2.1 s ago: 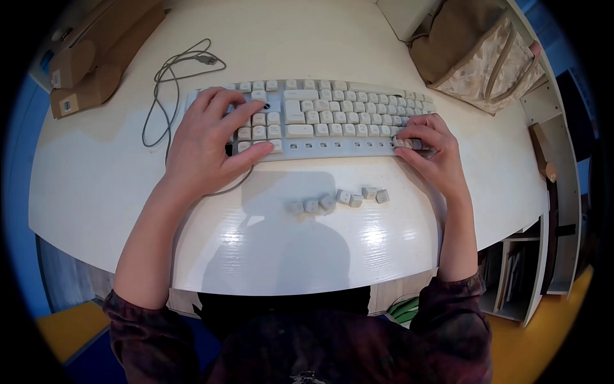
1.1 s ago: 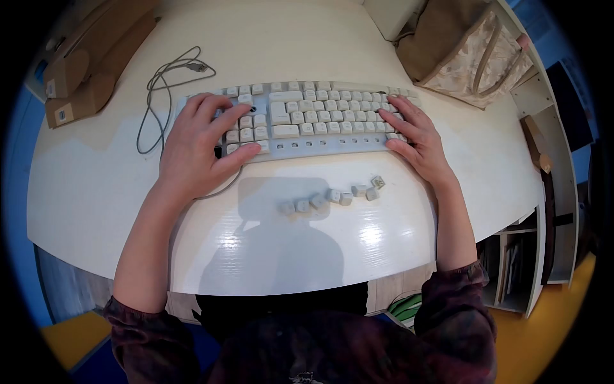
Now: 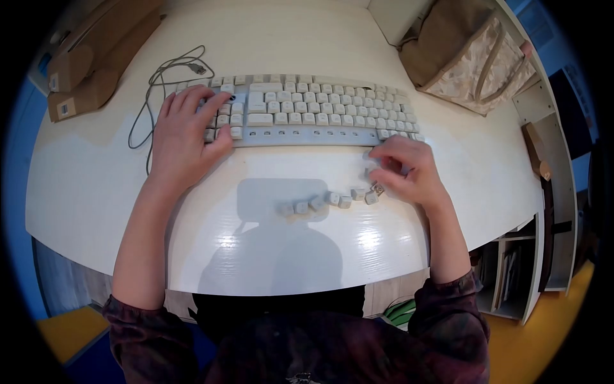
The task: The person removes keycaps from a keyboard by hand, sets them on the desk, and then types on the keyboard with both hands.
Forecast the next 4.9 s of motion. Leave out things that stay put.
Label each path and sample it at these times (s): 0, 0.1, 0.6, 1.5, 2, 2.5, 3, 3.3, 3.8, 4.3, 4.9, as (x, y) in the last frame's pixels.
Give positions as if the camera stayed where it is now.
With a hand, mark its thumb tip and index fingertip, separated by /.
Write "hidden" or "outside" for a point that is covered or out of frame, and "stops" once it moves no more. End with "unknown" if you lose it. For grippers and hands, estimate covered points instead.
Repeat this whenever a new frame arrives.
white computer keyboard: (286, 109) (287, 111) (282, 109) (274, 107) stops
white keycap: (383, 134) (383, 134) (377, 130) (336, 160) (328, 172) stops
white keycap: hidden hidden hidden (379, 129) (381, 129) (372, 135) (362, 140) (348, 164) (345, 173) stops
left hand: (217, 129)/(220, 97) (217, 130)/(221, 95) (213, 127)/(217, 93) (208, 124)/(213, 92) stops
right hand: (372, 169)/(376, 155) (380, 153)/(385, 133) (371, 134)/(370, 112) (349, 159)/(350, 151) (375, 138)/(372, 112) (377, 122)/(373, 109) (360, 141)/(361, 135) (363, 145)/(364, 140) (378, 127)/(382, 99) (383, 120)/(378, 102) (379, 125)/(370, 121)

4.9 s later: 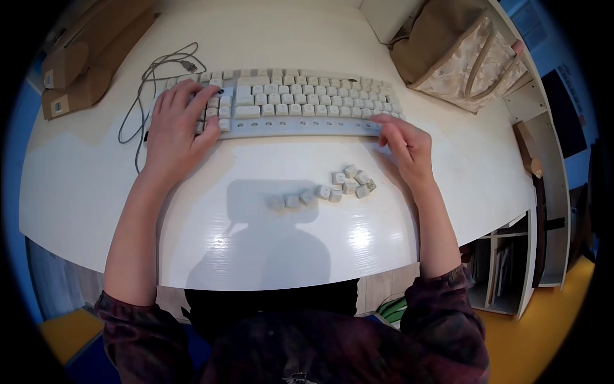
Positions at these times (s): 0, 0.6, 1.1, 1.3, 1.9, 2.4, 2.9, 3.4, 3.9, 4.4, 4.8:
white computer keyboard: (275, 103) (276, 102) (277, 102) (277, 102) (275, 109) (282, 120) (290, 121) (285, 118) (278, 116) stops
white keycap: (381, 132) (352, 165) (354, 170) (354, 170) (354, 170) (354, 170) (354, 170) (354, 170) hidden hidden hidden
right hand: (382, 126)/(372, 121) (353, 163)/(353, 159) (407, 110)/(411, 119) (391, 118)/(406, 124) (410, 110)/(407, 121) (362, 140)/(362, 131) (348, 143)/(342, 129) (336, 136)/(327, 114) (289, 135)/(287, 102) (293, 119)/(291, 104) (300, 135)/(298, 120)

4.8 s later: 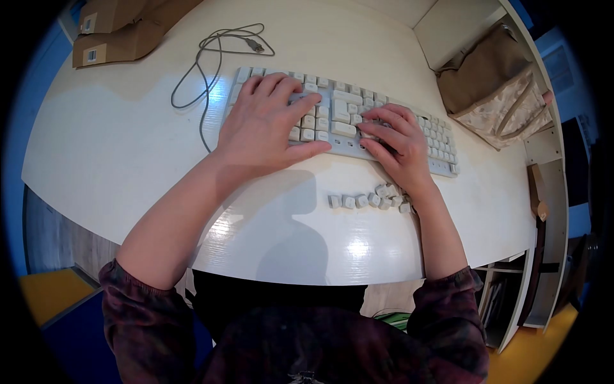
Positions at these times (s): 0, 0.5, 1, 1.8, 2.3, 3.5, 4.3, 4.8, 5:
white keycap: (367, 134) (359, 172) (358, 189) stops
white keycap: hidden hidden (373, 133) (377, 131) (371, 185) stops
white keycap: hidden hidden hidden hidden (383, 137) (381, 140) (351, 168) stops
white keycap: hidden hidden hidden hidden hidden hidden (389, 134) (381, 126) (383, 119)
right hand: (363, 140)/(365, 126) (363, 169)/(364, 152) (366, 140)/(373, 110) (374, 138)/(377, 129) (379, 139)/(382, 122) (373, 148)/(380, 140) (381, 143)/(381, 116) (381, 128)/(380, 112) (386, 122)/(383, 111)

